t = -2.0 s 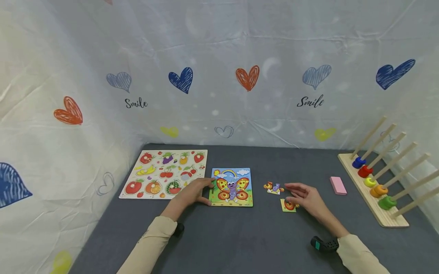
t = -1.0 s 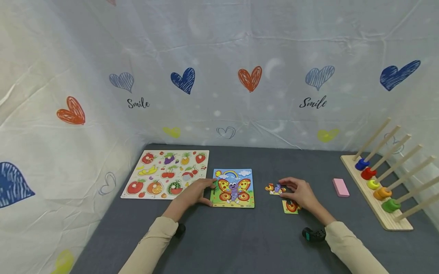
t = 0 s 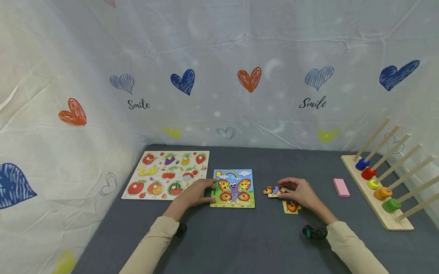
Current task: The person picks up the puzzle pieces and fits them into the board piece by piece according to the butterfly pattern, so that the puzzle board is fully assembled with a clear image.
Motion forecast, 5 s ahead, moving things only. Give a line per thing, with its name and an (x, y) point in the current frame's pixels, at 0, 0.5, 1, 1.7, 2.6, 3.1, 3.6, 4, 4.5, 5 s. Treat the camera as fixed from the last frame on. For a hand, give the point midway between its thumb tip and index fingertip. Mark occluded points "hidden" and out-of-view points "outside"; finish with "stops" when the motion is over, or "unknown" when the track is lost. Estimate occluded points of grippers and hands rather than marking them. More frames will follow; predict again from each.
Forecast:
purple butterfly body puzzle piece: (274, 191) (263, 190) (237, 197) (232, 198) (232, 196) (232, 195) (233, 195) (235, 198) (232, 197) (231, 197)
right hand: (277, 191) (267, 190) (241, 196) (232, 198) (235, 196) (234, 196) (234, 197) (238, 198) (234, 198) (234, 198)

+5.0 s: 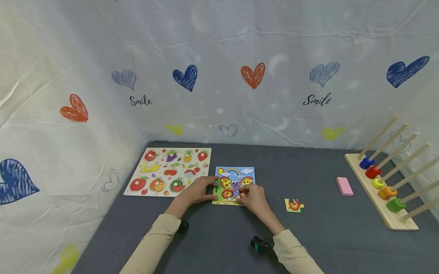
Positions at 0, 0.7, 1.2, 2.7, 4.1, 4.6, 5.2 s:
orange butterfly wing puzzle piece: (293, 205) (293, 205) (293, 205) (292, 201) (256, 194) (249, 195) (247, 195)
right hand: (236, 196) (236, 193) (280, 192) (293, 203) (259, 193) (251, 194) (249, 195)

